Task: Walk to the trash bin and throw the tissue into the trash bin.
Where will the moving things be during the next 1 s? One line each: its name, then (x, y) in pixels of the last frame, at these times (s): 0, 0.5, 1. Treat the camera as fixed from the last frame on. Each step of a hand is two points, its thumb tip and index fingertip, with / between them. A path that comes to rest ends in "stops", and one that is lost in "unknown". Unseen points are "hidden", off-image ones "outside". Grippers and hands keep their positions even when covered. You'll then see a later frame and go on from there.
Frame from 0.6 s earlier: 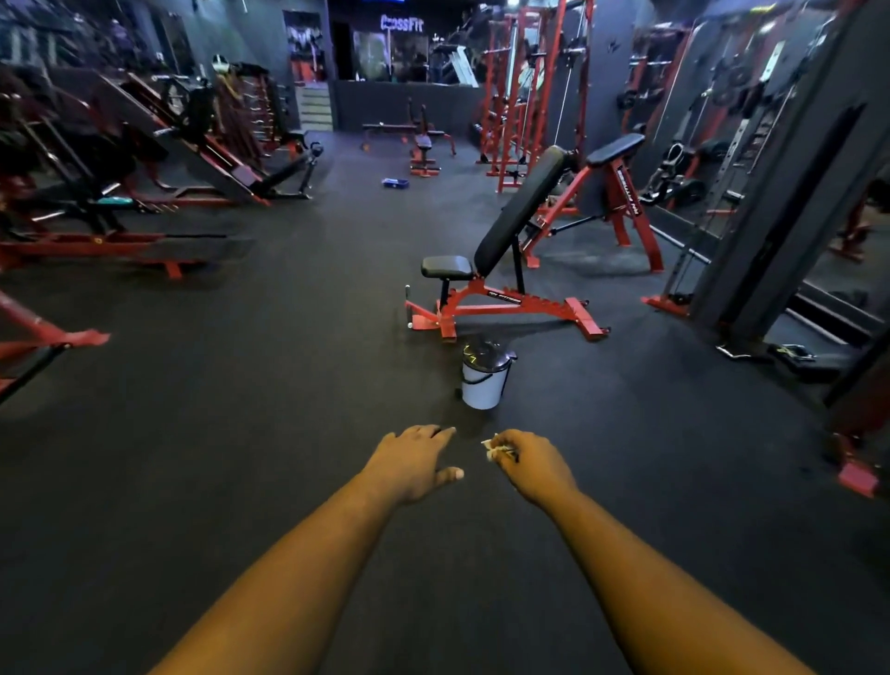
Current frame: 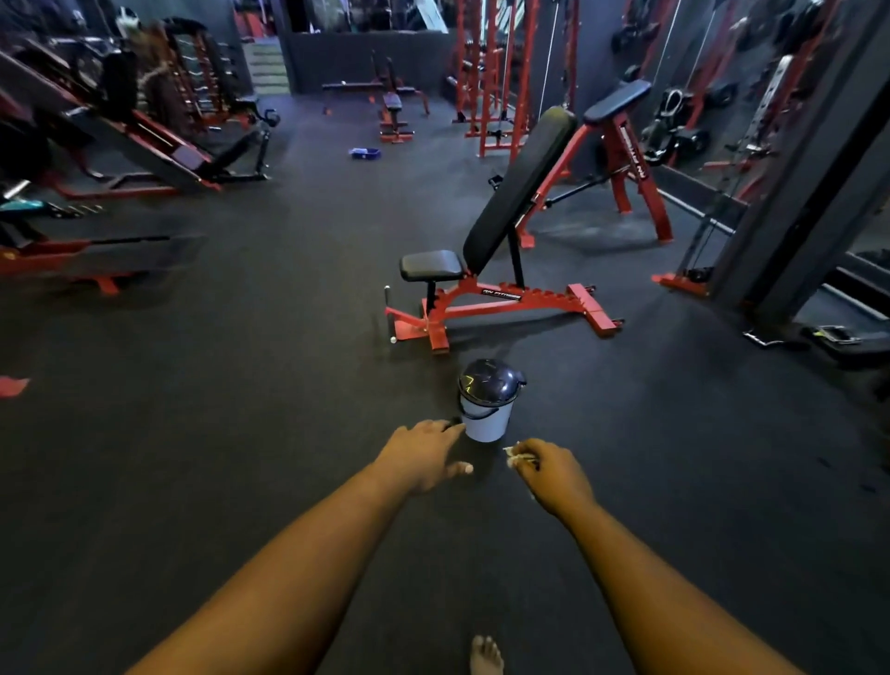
crumpled white tissue: (517, 457) (502, 348) (469, 305)
left hand: (469, 466)/(462, 420) (465, 350)/(460, 329) (439, 296)/(438, 287)
right hand: (514, 463)/(513, 454) (495, 349)/(495, 347) (465, 305)/(465, 305)

